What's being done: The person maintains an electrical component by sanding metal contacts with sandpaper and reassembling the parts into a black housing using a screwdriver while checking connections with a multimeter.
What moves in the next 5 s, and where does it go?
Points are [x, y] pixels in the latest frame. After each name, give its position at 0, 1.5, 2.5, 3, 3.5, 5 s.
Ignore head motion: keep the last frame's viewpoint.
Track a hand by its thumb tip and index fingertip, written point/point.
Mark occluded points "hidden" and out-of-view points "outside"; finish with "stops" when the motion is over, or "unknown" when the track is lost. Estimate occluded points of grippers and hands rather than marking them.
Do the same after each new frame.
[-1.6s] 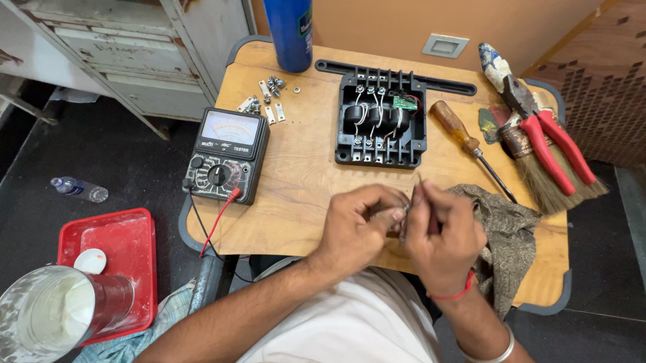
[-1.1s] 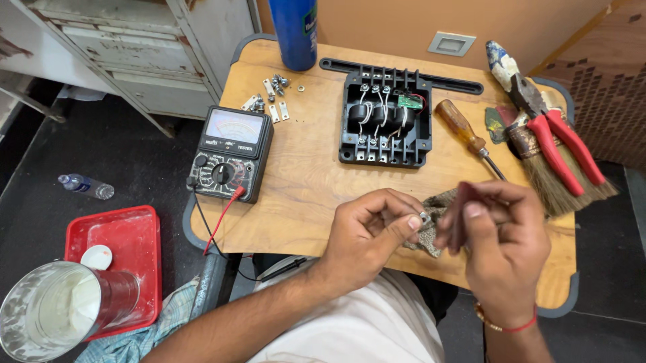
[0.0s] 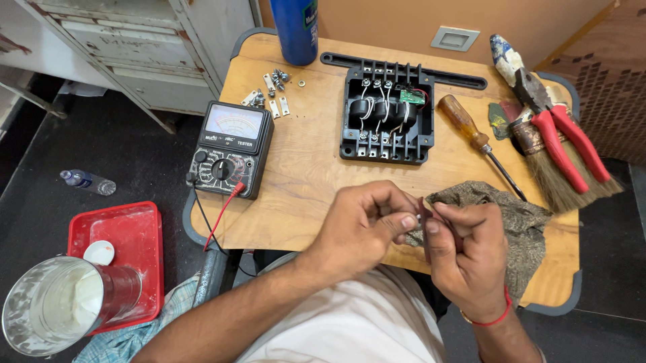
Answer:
dark red folded sandpaper: [426, 222] [439, 201] [430, 203] [438, 194] [469, 192] [444, 198]
left hand: [413, 218]/[413, 220] [424, 219]/[426, 220] [406, 206]/[410, 208] [412, 211]/[412, 213] [412, 212]/[414, 208] [431, 227]/[429, 213]
right hand: [434, 220]/[449, 210] [438, 198]/[449, 190] [431, 197]/[446, 192] [435, 194]/[452, 188] [480, 180]/[477, 165] [453, 195]/[454, 195]

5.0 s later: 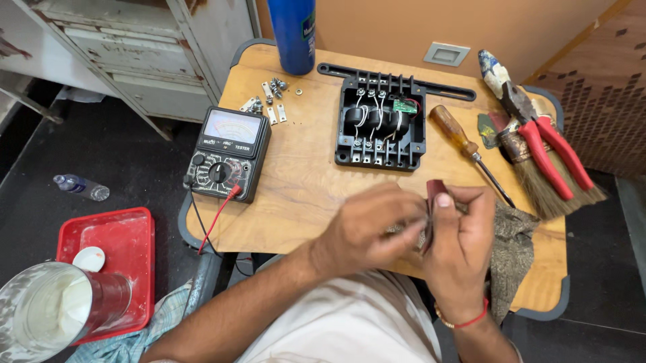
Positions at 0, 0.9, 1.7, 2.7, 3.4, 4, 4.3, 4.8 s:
dark red folded sandpaper: [434, 202] [447, 216] [430, 200] [414, 183] [415, 191] [412, 180] [416, 180] [421, 181]
small silver screw: hidden [410, 205] hidden hidden [376, 193] stops
small metal contact washer: hidden hidden [437, 202] [405, 195] hidden hidden hidden hidden
left hand: [421, 228]/[419, 214] [404, 209]/[407, 200] [431, 244]/[394, 219] [387, 216]/[407, 166] [397, 227]/[416, 166] [390, 213]/[416, 159] [393, 220]/[417, 159] [392, 211]/[415, 160]
right hand: [442, 198]/[444, 199] [451, 202]/[449, 197] [444, 204]/[437, 197] [410, 199]/[419, 191] [417, 198]/[427, 189] [409, 203]/[415, 196] [421, 189]/[428, 185] [410, 203]/[415, 195]

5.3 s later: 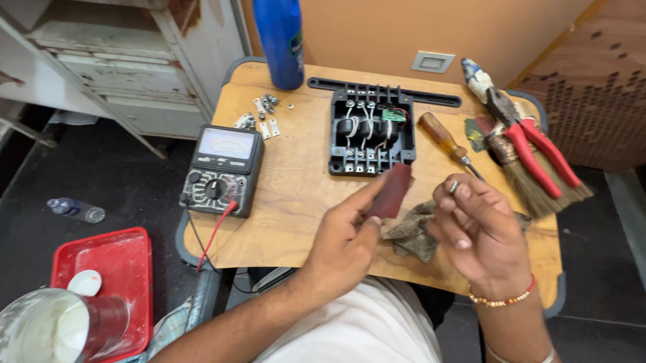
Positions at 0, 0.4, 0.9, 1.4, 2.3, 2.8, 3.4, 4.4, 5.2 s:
dark red folded sandpaper: [392, 192] [393, 196] [395, 197] [407, 198] [409, 200] [414, 201] [417, 211] [445, 168] [444, 168]
small metal contact washer: [453, 187] [453, 197] [446, 201] [410, 202] [410, 196] hidden hidden hidden [446, 193]
left hand: [377, 218]/[390, 170] [378, 219]/[392, 174] [382, 218]/[395, 181] [393, 217]/[406, 184] [392, 231]/[401, 184] [396, 233]/[405, 188] [395, 245]/[407, 202] [444, 183]/[435, 158] [376, 208]/[376, 204]
right hand: [463, 191]/[451, 193] [464, 200]/[450, 206] [463, 208]/[448, 206] [414, 214]/[421, 204] [411, 205]/[419, 190] [418, 201]/[421, 193] [424, 208]/[426, 199] [501, 176]/[501, 168] [457, 196]/[452, 188]

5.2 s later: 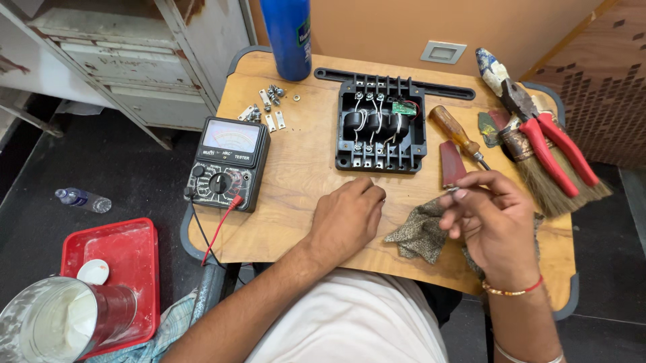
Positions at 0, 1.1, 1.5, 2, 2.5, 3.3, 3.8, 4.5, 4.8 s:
small silver screw: hidden [411, 210] [412, 212] [400, 208] [392, 149] [388, 146] hidden hidden hidden
small metal contact washer: [452, 190] [416, 203] [417, 207] [403, 206] [398, 148] [391, 145] hidden hidden hidden
left hand: [380, 205]/[380, 201] [404, 219]/[407, 211] [403, 220]/[409, 212] [396, 208]/[384, 188] [383, 157]/[381, 142] [385, 150]/[385, 148] [361, 167]/[352, 144] [361, 170]/[356, 150] [362, 169]/[355, 151]
right hand: [464, 193]/[459, 184] [422, 207]/[423, 197] [424, 211]/[445, 212] [407, 214]/[402, 203] [410, 145]/[398, 146] [396, 154]/[388, 138] [385, 149]/[387, 144] [385, 149]/[383, 142] [385, 146]/[381, 142]

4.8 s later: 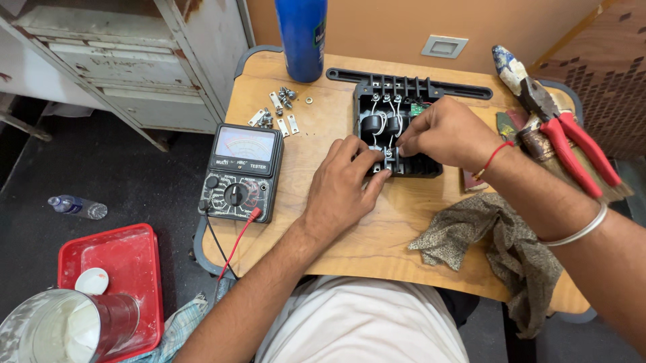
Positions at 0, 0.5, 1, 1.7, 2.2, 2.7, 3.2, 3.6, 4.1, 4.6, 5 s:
amber-handled screwdriver: [504, 157] [504, 157] [504, 157] [504, 157] [504, 157] [504, 157] [504, 157] [500, 142] [535, 36] [484, 47] [471, 56]
small silver screw: hidden hidden hidden hidden hidden hidden hidden hidden [419, 152] [405, 152] [406, 150]
left hand: [387, 176]/[379, 158] [387, 176]/[381, 159] [390, 174]/[383, 158] [393, 178]/[385, 150] [406, 178]/[402, 144] [406, 176]/[403, 146] [404, 175]/[403, 149] [404, 174]/[405, 146] [402, 172]/[406, 145] [400, 179]/[401, 147] [402, 176]/[401, 141]
right hand: [405, 151]/[401, 146] [406, 147]/[402, 144] [408, 151]/[407, 145] [409, 148]/[409, 151] [406, 151]/[430, 143] [424, 135]/[451, 136] [529, 161]/[539, 148] [500, 164]/[495, 141] [496, 110]/[530, 59] [459, 129]/[482, 77] [445, 137]/[457, 86]

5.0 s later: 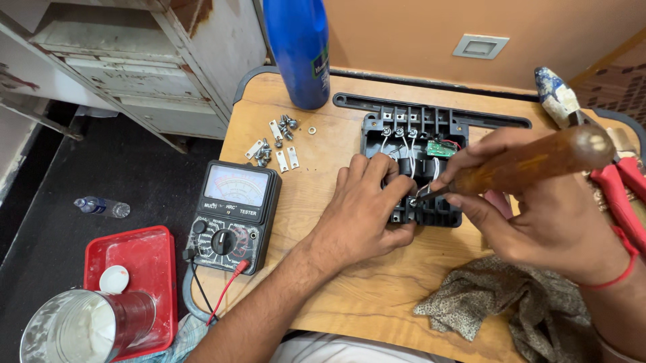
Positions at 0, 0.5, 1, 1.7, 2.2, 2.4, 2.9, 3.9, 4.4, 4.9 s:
amber-handled screwdriver: [469, 182] [477, 196] [479, 176] [475, 199] [466, 204] [464, 216] [478, 207] [543, 223] [501, 211] [495, 217]
right hand: [457, 201]/[473, 146] [444, 206]/[477, 188] [441, 188]/[490, 139] [492, 175]/[583, 104] [460, 171]/[494, 97] [460, 172]/[475, 117] [518, 139]/[494, 108] [606, 188]/[637, 143] [606, 179]/[603, 151] [591, 192]/[592, 156]

